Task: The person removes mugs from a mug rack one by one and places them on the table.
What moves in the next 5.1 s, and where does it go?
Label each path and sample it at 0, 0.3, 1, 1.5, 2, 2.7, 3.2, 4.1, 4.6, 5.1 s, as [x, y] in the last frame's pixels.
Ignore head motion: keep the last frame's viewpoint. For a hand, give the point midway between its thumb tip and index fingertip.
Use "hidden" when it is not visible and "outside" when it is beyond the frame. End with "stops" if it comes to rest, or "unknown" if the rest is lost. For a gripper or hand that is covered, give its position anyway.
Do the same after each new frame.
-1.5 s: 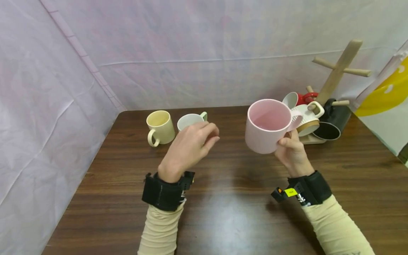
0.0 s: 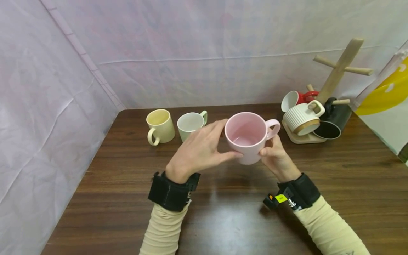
pink mug: [247, 137] [244, 139] [243, 141] [245, 141] [243, 138] [235, 130] [228, 125] stops
left hand: [235, 140] [238, 141] [240, 143] [241, 144] [239, 141] [231, 132] [226, 127] stops
right hand: [254, 139] [252, 141] [251, 141] [253, 140] [258, 133] [267, 124] [259, 139] [264, 144] stops

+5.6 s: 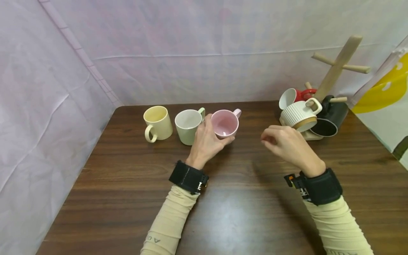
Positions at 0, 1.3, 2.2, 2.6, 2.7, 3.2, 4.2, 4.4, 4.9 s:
left hand: [223, 128] [223, 131] [220, 127] [220, 127] [219, 126] [216, 127] [213, 148] stops

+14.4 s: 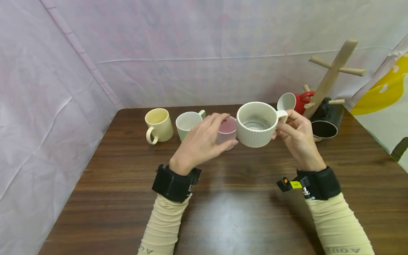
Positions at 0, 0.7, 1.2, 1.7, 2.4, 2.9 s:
white ribbed mug: hidden [249, 128] [242, 132] [238, 134] [237, 136] [231, 135]

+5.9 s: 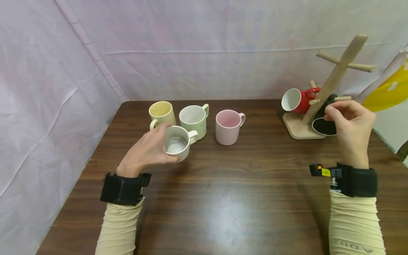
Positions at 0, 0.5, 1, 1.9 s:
white ribbed mug: [176, 143] [171, 145] [167, 147] [158, 148]
left hand: [176, 143] [170, 144] [165, 146] [157, 148]
right hand: [326, 106] [313, 121] [304, 134] [294, 134]

